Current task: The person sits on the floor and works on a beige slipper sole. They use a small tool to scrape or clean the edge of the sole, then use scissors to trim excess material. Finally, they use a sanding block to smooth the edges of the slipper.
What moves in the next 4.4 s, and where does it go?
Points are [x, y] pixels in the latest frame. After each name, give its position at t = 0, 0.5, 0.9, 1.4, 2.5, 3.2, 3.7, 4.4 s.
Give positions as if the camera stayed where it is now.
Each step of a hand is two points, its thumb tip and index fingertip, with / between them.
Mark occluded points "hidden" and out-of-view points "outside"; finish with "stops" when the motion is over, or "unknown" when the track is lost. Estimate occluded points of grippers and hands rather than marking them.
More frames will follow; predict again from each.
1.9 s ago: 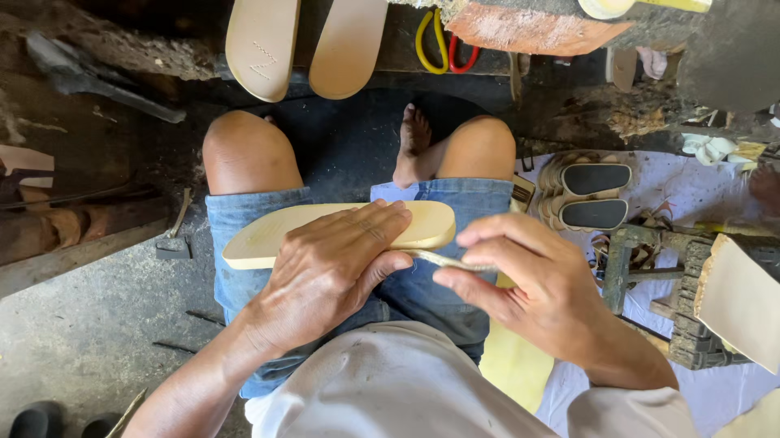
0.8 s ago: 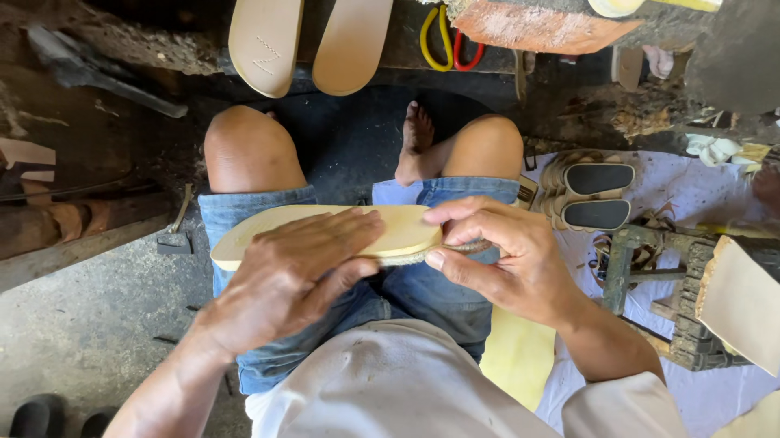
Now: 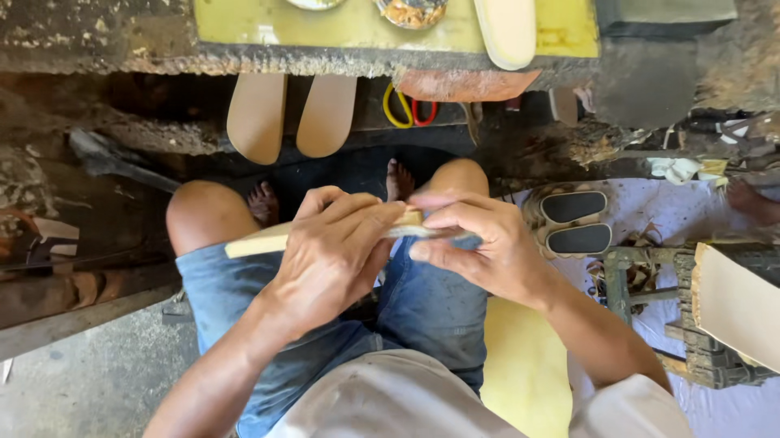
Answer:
beige slipper sole: [323, 234] [352, 198] [327, 216] [336, 223] [324, 230] [333, 235] [310, 198] [291, 192]
braided beige trim strip: [420, 231] [423, 194] [392, 231] [381, 255] [380, 254] [359, 263] [365, 258] [324, 226]
left hand: [393, 235]/[401, 206] [381, 212]/[386, 198] [364, 237]/[366, 217] [367, 250]/[369, 224] [351, 259]/[358, 235] [339, 264]/[345, 223] [336, 272]/[340, 223] [301, 249]/[308, 203]
right hand: [425, 246]/[429, 234] [447, 253]/[429, 169] [403, 234]/[402, 214] [390, 283]/[395, 274] [393, 252]/[399, 250] [369, 266]/[371, 260] [377, 263]/[381, 239] [338, 228]/[338, 218]

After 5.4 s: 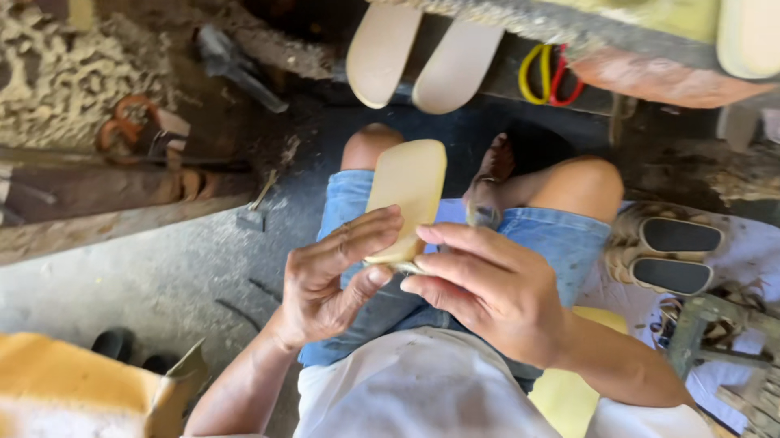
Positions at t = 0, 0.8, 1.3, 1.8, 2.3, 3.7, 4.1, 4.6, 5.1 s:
beige slipper sole: [406, 201] [379, 236] [377, 232] [370, 230] [457, 223] [449, 211] [450, 212] [452, 207] [456, 202]
braided beige trim strip: [409, 268] [380, 285] [399, 269] [380, 270] [432, 263] [408, 233] [411, 231] [413, 231] [431, 231]
left hand: [386, 273]/[395, 234] [358, 304]/[357, 260] [354, 291]/[354, 261] [341, 282]/[349, 257] [378, 254]/[388, 233] [383, 237]/[398, 208] [385, 234]/[400, 210] [397, 232]/[403, 210] [408, 227]/[409, 208]
right hand: [417, 286]/[421, 264] [388, 291]/[398, 283] [377, 273]/[389, 272] [356, 273]/[368, 271] [452, 272]/[468, 239] [423, 234]/[426, 233] [424, 224]/[432, 231] stops

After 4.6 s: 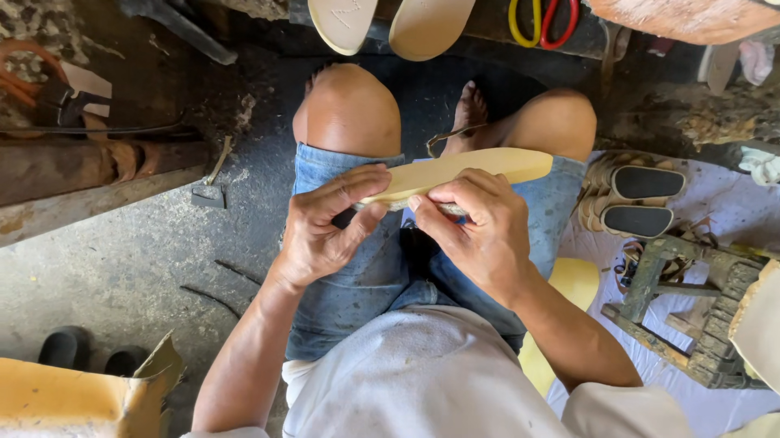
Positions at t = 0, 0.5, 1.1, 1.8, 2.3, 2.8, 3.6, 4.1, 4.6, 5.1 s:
beige slipper sole: [448, 174] [453, 169] [461, 171] [461, 171] [459, 169] [449, 177] [470, 181] stops
braided beige trim strip: [405, 204] [426, 203] [443, 201] [440, 194] [437, 193] [429, 202] [479, 210] [475, 212] [475, 208] [478, 205]
left hand: [386, 207]/[391, 181] [399, 201]/[398, 178] [401, 197]/[410, 174] [407, 201]/[411, 174] [415, 197]/[417, 178] [408, 203]/[408, 184] [437, 200]/[448, 184] [442, 206]/[445, 183] [444, 211]/[442, 187] [443, 200]/[447, 180]
right hand: [416, 193]/[427, 204] [414, 191]/[429, 200] [469, 211]/[472, 203] [455, 190]/[462, 187] [450, 184]/[461, 183] [446, 190]/[445, 185] [485, 228]/[502, 214] [493, 226]/[498, 222] [494, 205]/[503, 212] [493, 213]/[500, 221]

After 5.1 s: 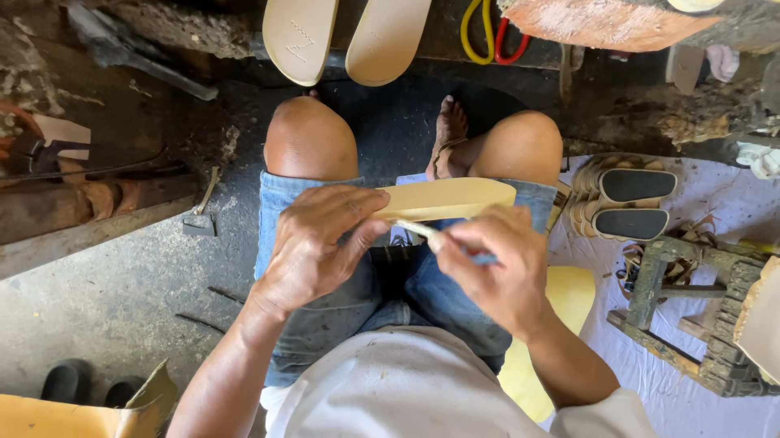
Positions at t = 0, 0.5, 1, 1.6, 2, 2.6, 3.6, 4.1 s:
beige slipper sole: [408, 201] [409, 203] [410, 203] [401, 207] [396, 203] [425, 200] [422, 201] [390, 212]
braided beige trim strip: [418, 227] [421, 230] [420, 224] [402, 227] [398, 221] [452, 229] [451, 220] [409, 231]
left hand: [384, 225]/[388, 205] [384, 229]/[386, 206] [387, 228]/[387, 206] [385, 223]/[379, 214] [367, 222]/[386, 202] [421, 226]/[420, 203] [425, 222]/[416, 199] [342, 236]/[359, 216]
right hand: [433, 235]/[440, 242] [440, 231]/[444, 234] [435, 221]/[447, 228] [414, 220]/[427, 206] [414, 215]/[424, 202] [470, 238]/[476, 235] [467, 216]/[477, 205] [444, 219]/[449, 207]

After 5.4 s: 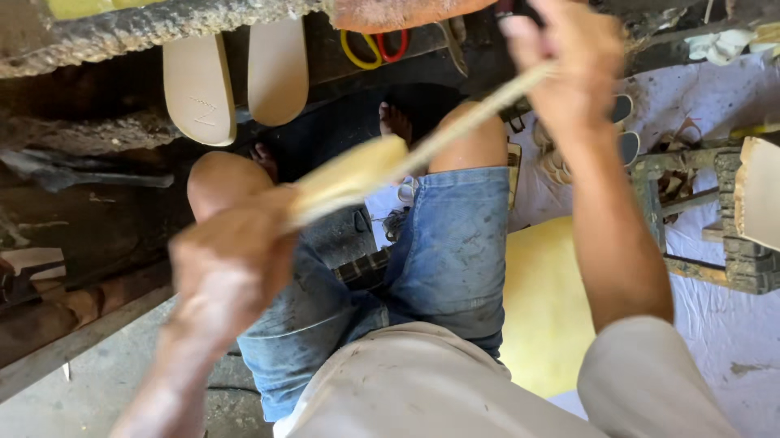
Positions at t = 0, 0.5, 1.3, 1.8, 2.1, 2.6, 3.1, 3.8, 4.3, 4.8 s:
beige slipper sole: [329, 189] [345, 210] [327, 219] [328, 216] [329, 215] [326, 216] [325, 220] [349, 201] [355, 198] [353, 195]
braided beige trim strip: [463, 124] [392, 219] [389, 226] [390, 217] [389, 214] [390, 213] [414, 206] stops
left hand: [267, 206]/[276, 196] [329, 239]/[343, 198] [366, 236]/[354, 200] [362, 233]/[355, 201] [364, 229]/[355, 201] [362, 223]/[356, 198] [387, 216]/[376, 186] [386, 216]/[387, 191] [397, 216]/[392, 192] [396, 210]/[389, 191]
right hand: [507, 32]/[519, 21] [405, 237]/[428, 179] [402, 229]/[413, 223] [400, 215]/[413, 215] [400, 212]/[411, 213] [401, 209]/[412, 208] [397, 206]/[408, 212] [430, 210]/[439, 206] [431, 206]/[442, 201] [427, 200]/[436, 197]

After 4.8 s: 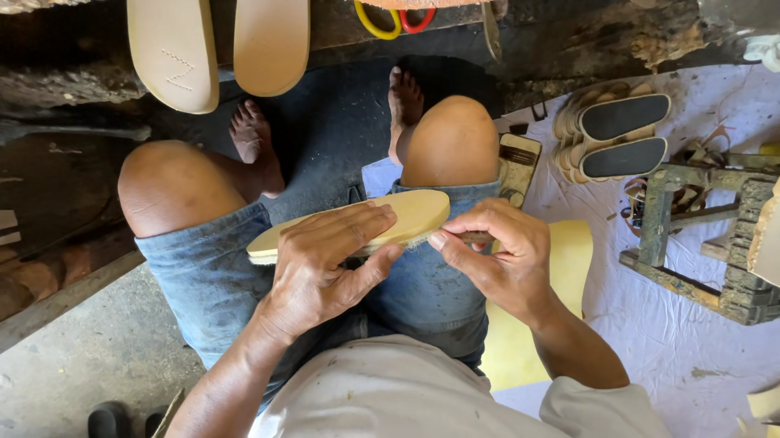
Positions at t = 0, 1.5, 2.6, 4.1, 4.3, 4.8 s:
beige slipper sole: [349, 224] [366, 244] [370, 241] [378, 239] [377, 235] [371, 259]
braided beige trim strip: [420, 238] [438, 260] [431, 259] [426, 253] [412, 252] [403, 289]
left hand: [397, 249]/[392, 222] [402, 270]/[416, 240] [399, 274]/[405, 232] [403, 258]/[403, 234] [385, 264]/[396, 233] [374, 316]/[386, 255]
right hand: [435, 236]/[445, 233] [449, 259]/[469, 208] [436, 272]/[450, 265] [428, 262]/[425, 227] [426, 260]/[417, 233] [407, 304]/[408, 255]

